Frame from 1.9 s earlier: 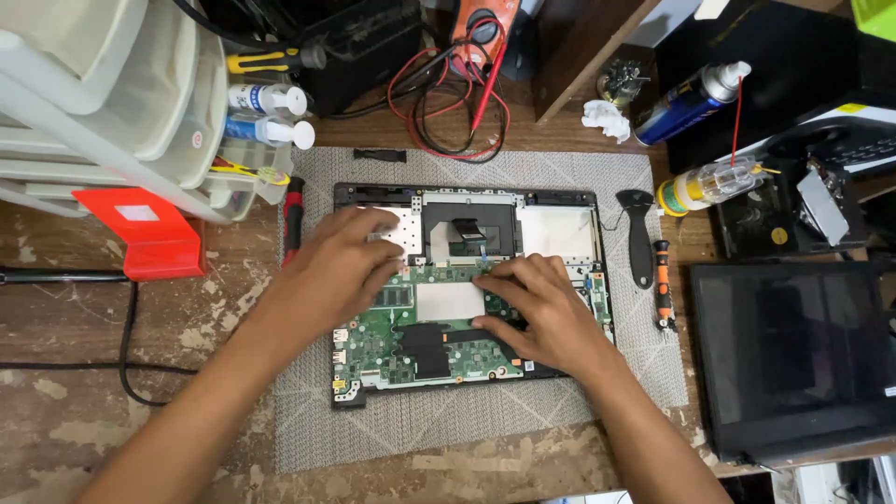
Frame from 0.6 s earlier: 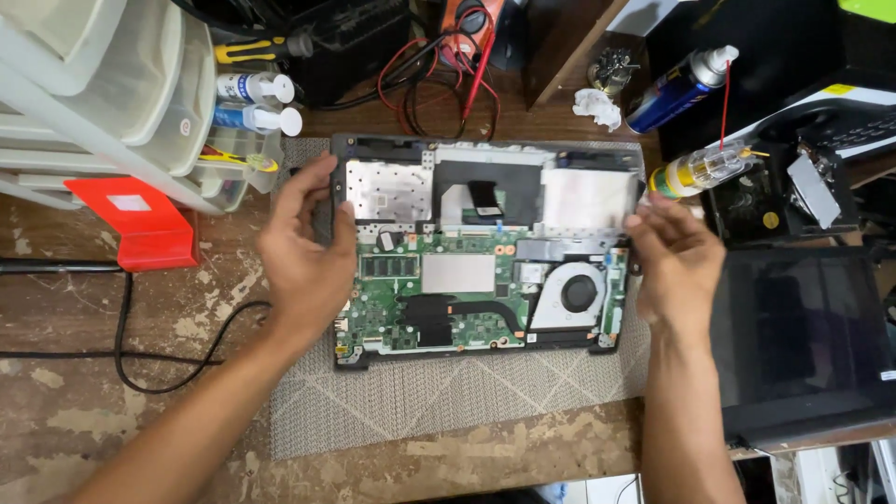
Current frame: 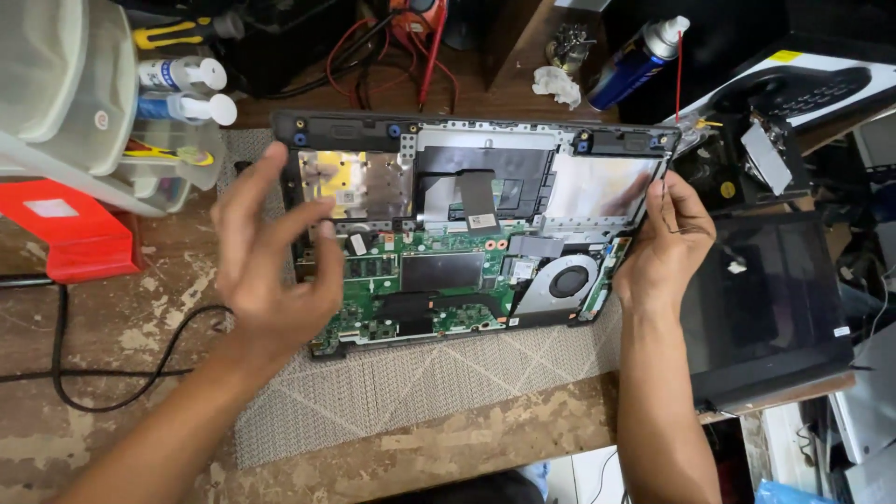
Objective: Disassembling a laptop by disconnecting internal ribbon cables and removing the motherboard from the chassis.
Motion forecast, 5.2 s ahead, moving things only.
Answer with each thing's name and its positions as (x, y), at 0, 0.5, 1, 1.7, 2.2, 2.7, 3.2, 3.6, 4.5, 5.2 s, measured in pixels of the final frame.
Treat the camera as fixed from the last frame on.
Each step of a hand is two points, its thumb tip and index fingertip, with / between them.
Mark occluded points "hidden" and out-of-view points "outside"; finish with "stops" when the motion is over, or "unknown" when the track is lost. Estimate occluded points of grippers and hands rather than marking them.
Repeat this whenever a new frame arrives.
open laptop chassis with green motherboard: (473, 231) (472, 229) (471, 231) (468, 232) (461, 234) (462, 234) (456, 231) (454, 232) (445, 242) (435, 245)
silver laptop cooling fan: (563, 284) (562, 286) (563, 286) (565, 286) (567, 288) (566, 288) (559, 281) (555, 279) (541, 270) (529, 266)
left hand: (318, 215)/(324, 196) (406, 262)/(388, 229) (406, 252)/(383, 223) (410, 249)/(384, 224) (435, 257)/(438, 235) (523, 264)/(527, 224) (480, 240)/(493, 222) (478, 238)/(489, 230) (409, 294)/(412, 249) (383, 339)/(396, 263)
right hand: (654, 184)/(658, 175) (654, 183)/(657, 171) (653, 183)/(661, 174) (652, 183)/(657, 174) (650, 182)/(656, 172) (643, 183)/(650, 171) (617, 172)/(614, 168) (611, 175)/(610, 169) (581, 176)/(582, 165) (567, 187)/(571, 163)

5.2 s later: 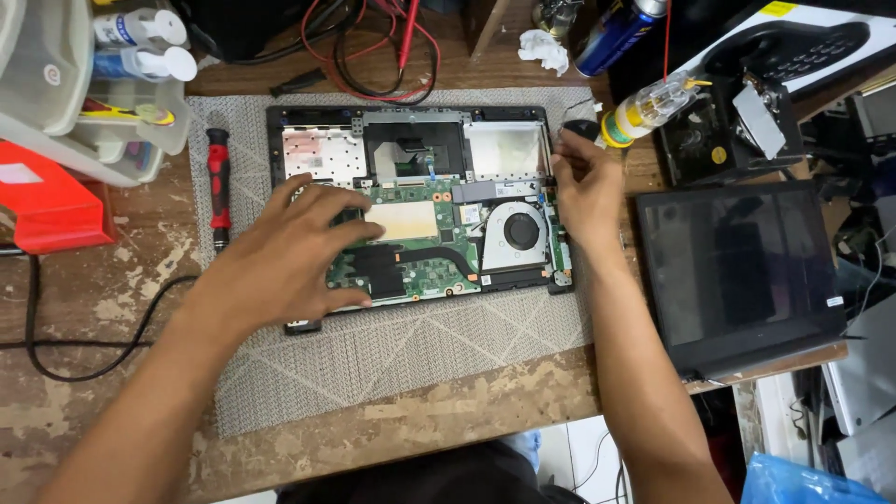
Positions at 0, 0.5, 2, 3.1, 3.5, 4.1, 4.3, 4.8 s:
open laptop chassis with green motherboard: (417, 214) (417, 214) (417, 214) (417, 214) (416, 213) (418, 198) (422, 190) (428, 180)
left hand: (366, 310)/(378, 233) (334, 267)/(333, 205) (307, 207)/(300, 176) (274, 288)/(267, 266) (285, 287)/(278, 264) (260, 207)/(286, 206) (263, 182)/(292, 163) (253, 196)/(318, 177)
right hand: (556, 156)/(560, 132) (518, 286)/(515, 196) (521, 231)/(523, 193) (324, 312)/(275, 216) (321, 314)/(262, 200) (330, 314)/(270, 170) (329, 316)/(270, 167) (327, 310)/(278, 191)

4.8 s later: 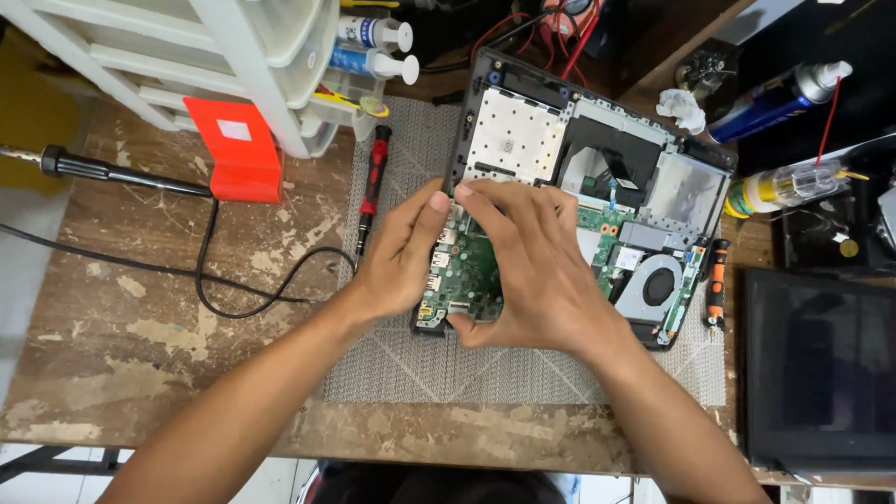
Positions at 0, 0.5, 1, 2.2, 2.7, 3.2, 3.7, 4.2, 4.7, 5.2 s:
open laptop chassis with green motherboard: (574, 213) (580, 213) (571, 221) (683, 241) outside outside (712, 241) (621, 234) (599, 229) (593, 226)
silver laptop cooling fan: (652, 287) (657, 281) (650, 279) hidden hidden hidden hidden hidden (676, 273) (673, 276)
left hand: (442, 198)/(483, 189) (447, 203)/(485, 186) (438, 201)/(461, 217) (640, 341)/(659, 194) (657, 313)/(699, 253) (720, 337)/(765, 286) (722, 273)/(697, 168) (565, 242)/(583, 208) (507, 221)/(532, 222) (490, 219)/(522, 195)
right hand: (451, 310)/(462, 197) (452, 314)/(465, 210) (453, 337)/(465, 208) (764, 427)/(813, 187) outside outside (775, 438)/(824, 228) (550, 345)/(622, 233) (520, 334)/(563, 235) (495, 326)/(548, 237)

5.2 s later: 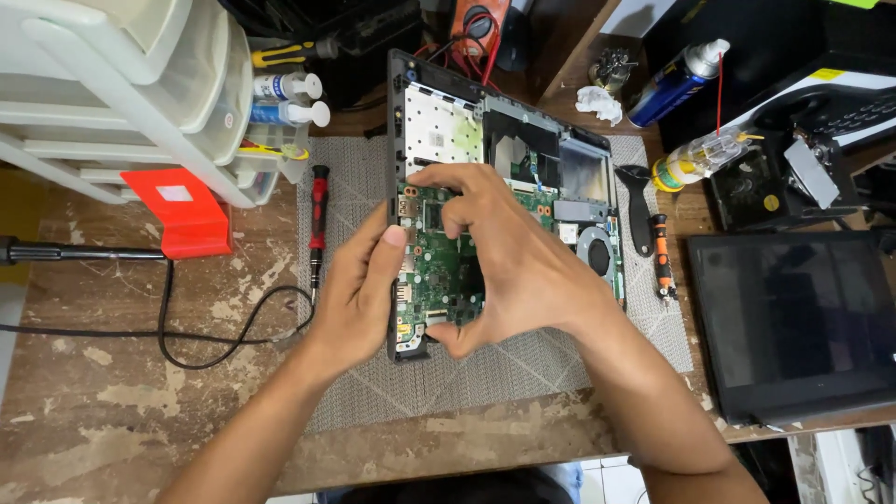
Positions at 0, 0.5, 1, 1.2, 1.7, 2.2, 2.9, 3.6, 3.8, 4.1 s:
open laptop chassis with green motherboard: (507, 221) (514, 209) (516, 207) (512, 205) (498, 234) (491, 248) stops
silver laptop cooling fan: (595, 255) (598, 262) (601, 268) (602, 266) (581, 263) (582, 276) (581, 275) (585, 260) stops
left hand: (399, 231)/(435, 204) (397, 249)/(436, 205) (392, 243)/(420, 196) (370, 237)/(389, 204) (368, 241)/(378, 217) (409, 240)/(392, 218) (542, 356)/(573, 219) (532, 353)/(567, 218) (529, 353)/(573, 224) (531, 355)/(573, 224)
right hand: (429, 328)/(452, 237) (482, 277)/(490, 198) (612, 210)/(622, 210) (604, 212)/(622, 192) (559, 269)/(555, 205) (570, 252)/(557, 202) (586, 274)/(594, 246) (597, 233)/(596, 220) (600, 233)/(603, 211) (605, 232)/(613, 209)

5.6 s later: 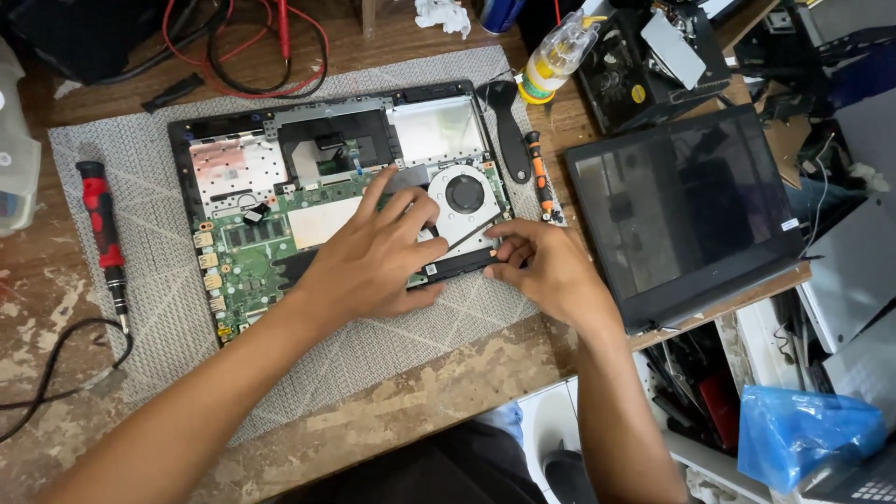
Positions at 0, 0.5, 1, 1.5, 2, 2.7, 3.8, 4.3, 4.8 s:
left hand: (445, 290)/(429, 253) (439, 284)/(435, 249) (438, 284)/(434, 244) (409, 290)/(422, 230) (379, 306)/(379, 171) (380, 310)/(387, 165) (392, 312)/(375, 155) (396, 315)/(380, 153) (380, 282)/(349, 126)
right hand: (485, 275)/(484, 238) (480, 276)/(476, 242) (445, 286)/(441, 267) (441, 291)/(434, 270) (419, 293)/(427, 270) (415, 289)/(423, 269) (406, 307)/(376, 139) (406, 297)/(370, 140) (408, 300)/(370, 143)

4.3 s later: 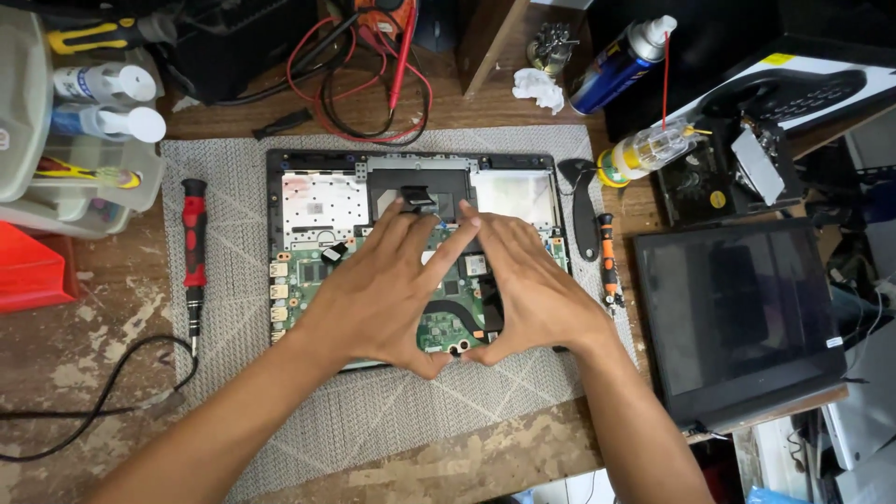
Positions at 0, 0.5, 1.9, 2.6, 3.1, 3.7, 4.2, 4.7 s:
left hand: (449, 375)/(472, 220) (451, 347)/(455, 194) (338, 246)/(336, 231) (338, 247)/(348, 232) (388, 316)/(384, 253) (390, 304)/(379, 255) (356, 259)/(319, 201) (356, 253)/(247, 144)
right hand: (464, 360)/(463, 204) (464, 362)/(460, 206) (470, 366)/(455, 219) (472, 367)/(453, 226) (469, 366)/(454, 225) (471, 366)/(452, 223) (489, 372)/(459, 236) (481, 363)/(470, 237)

